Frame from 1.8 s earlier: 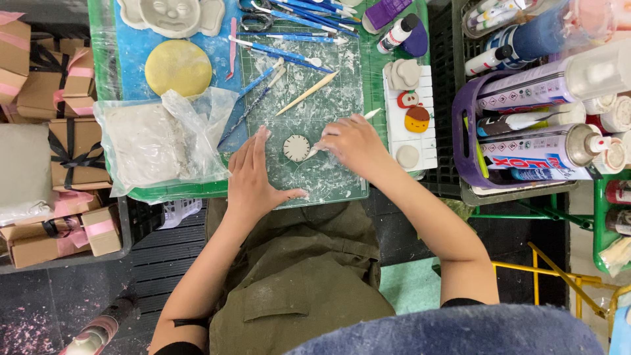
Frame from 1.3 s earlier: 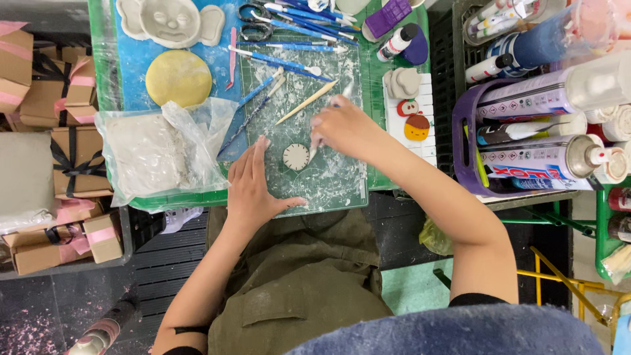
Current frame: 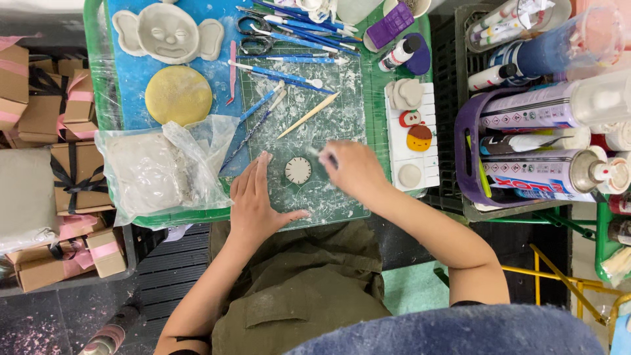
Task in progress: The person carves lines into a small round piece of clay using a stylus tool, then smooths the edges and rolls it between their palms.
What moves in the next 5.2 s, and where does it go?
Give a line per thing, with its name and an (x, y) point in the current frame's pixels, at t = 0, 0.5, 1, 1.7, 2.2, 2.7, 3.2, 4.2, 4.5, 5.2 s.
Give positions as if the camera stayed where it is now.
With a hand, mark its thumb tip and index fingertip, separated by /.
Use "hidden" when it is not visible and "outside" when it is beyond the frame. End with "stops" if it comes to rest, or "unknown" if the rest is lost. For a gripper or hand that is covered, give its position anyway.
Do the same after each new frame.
blue clay sculpting tool with white tips: (332, 160) (317, 145) (302, 123) (308, 168) (342, 217) (310, 216) (297, 216) (363, 199) (354, 204) (353, 205)
left hand: (309, 218)/(263, 155) (308, 215)/(264, 155) (308, 215)/(262, 157) (308, 215)/(252, 156) (306, 233)/(259, 155) (294, 235)/(257, 150) (296, 230)/(257, 150) (299, 225)/(265, 153) (303, 211)/(278, 158) (303, 208)/(277, 155)
right hand: (321, 161)/(326, 159) (318, 154)/(317, 150) (294, 149)/(293, 152) (302, 173)/(306, 165) (317, 213)/(312, 205) (295, 207)/(299, 205) (288, 201)/(295, 201) (342, 190)/(345, 188) (336, 191)/(338, 189) (335, 193)/(336, 191)

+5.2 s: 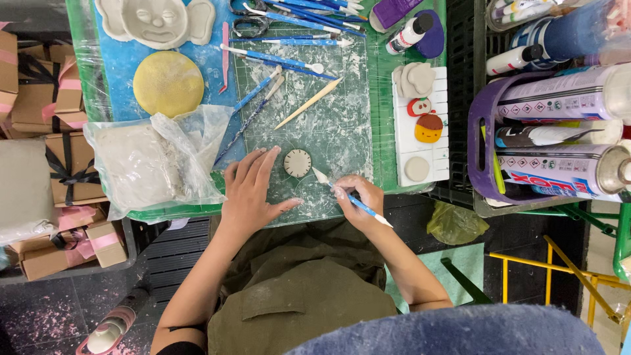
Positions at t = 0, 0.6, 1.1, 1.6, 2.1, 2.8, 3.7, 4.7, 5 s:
blue clay sculpting tool with white tips: (355, 200) (356, 196) (359, 193) (358, 192) (359, 191) (357, 196) (337, 199) (321, 165) (328, 161)
right hand: (337, 187)/(338, 185) (337, 185)/(337, 183) (341, 184)/(343, 180) (339, 185)/(341, 180) (341, 184)/(343, 180) (338, 186)/(339, 181) (324, 194)/(319, 183) (315, 164)/(304, 150) (318, 155)/(312, 144)

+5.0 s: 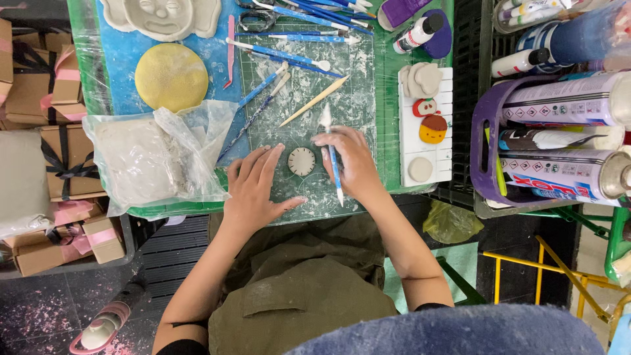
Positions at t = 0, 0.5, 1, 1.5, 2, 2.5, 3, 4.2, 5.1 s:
blue clay sculpting tool with white tips: (333, 160) (359, 156) (340, 188) (346, 194) (353, 193) (360, 150) (350, 129) (349, 178) (334, 200)
right hand: (323, 154)/(318, 143) (338, 147)/(342, 145) (328, 171)/(334, 173) (325, 181)/(330, 183) (336, 179)/(341, 180) (339, 162)/(336, 161) (333, 145)/(330, 148) (333, 178)/(331, 176) (314, 199)/(315, 195)

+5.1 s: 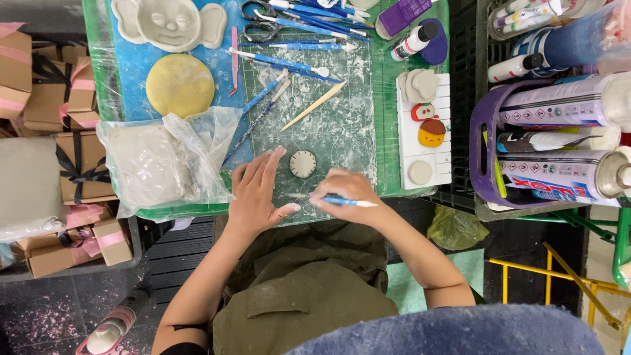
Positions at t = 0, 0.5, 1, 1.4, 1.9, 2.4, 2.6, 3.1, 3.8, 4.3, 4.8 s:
blue clay sculpting tool with white tips: (335, 200) (328, 121) (333, 97) (345, 203) (382, 189) (348, 169) (333, 172) stops
left hand: (302, 207)/(277, 149) (302, 202)/(274, 154) (296, 191)/(267, 149) (299, 193)/(279, 157) (302, 198)/(279, 164) (298, 199)/(273, 161) (294, 194)/(267, 158) (291, 191)/(273, 161) (289, 190)/(277, 162) (292, 193)/(275, 164) (287, 190)/(279, 166)
right hand: (315, 200)/(316, 196) (312, 127)/(308, 130) (312, 116)/(314, 120) (325, 182)/(332, 187) (352, 164)/(355, 161) (341, 166)/(326, 146) (317, 172)/(304, 152) (314, 175)/(297, 156) (325, 174)/(310, 159) (318, 193)/(306, 174) (325, 188)/(312, 166)

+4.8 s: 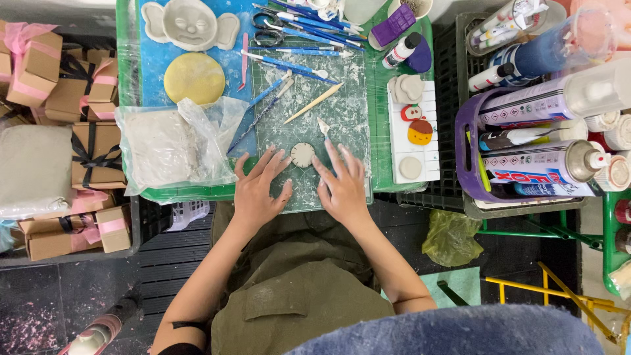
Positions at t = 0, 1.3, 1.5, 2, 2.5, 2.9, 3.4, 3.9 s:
left hand: (287, 178)/(281, 153) (296, 167)/(285, 133) (296, 168)/(285, 133) (301, 167)/(294, 131) (304, 172)/(296, 130) (302, 172)/(288, 128) (304, 182)/(285, 140) (302, 185)/(290, 144)
right hand: (323, 180)/(312, 158) (317, 144)/(313, 142) (325, 148)/(319, 145) (323, 149)/(318, 146) (325, 156)/(321, 155) (334, 146)/(336, 138) (325, 162)/(320, 138) (316, 191)/(315, 161)

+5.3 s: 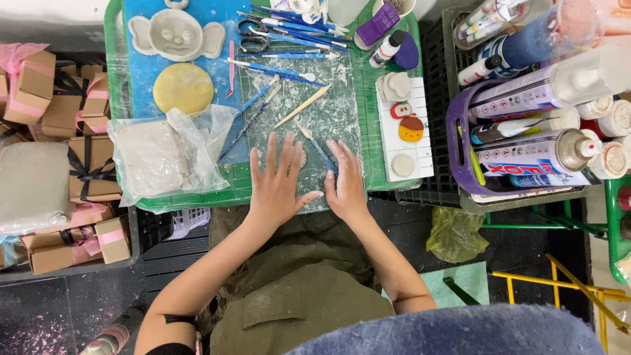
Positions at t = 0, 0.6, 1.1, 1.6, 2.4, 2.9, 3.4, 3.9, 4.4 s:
blue clay sculpting tool with white tips: (320, 152) (328, 148) (339, 144) (343, 142) stops
left hand: (322, 193)/(297, 145) (303, 183)/(274, 139) (295, 183)/(276, 144) (281, 185)/(268, 144) (278, 183)/(269, 151) (272, 180)/(268, 149) (284, 177)/(280, 157) (278, 159)/(279, 155) (284, 155)/(275, 153)
right hand: (331, 173)/(333, 143) (328, 153)/(330, 134) (333, 154)/(331, 132) (315, 185)/(299, 163) (316, 177)/(304, 159) (307, 192)/(279, 177) (334, 164)/(341, 151) (318, 148)/(320, 145) (336, 138)/(338, 133)

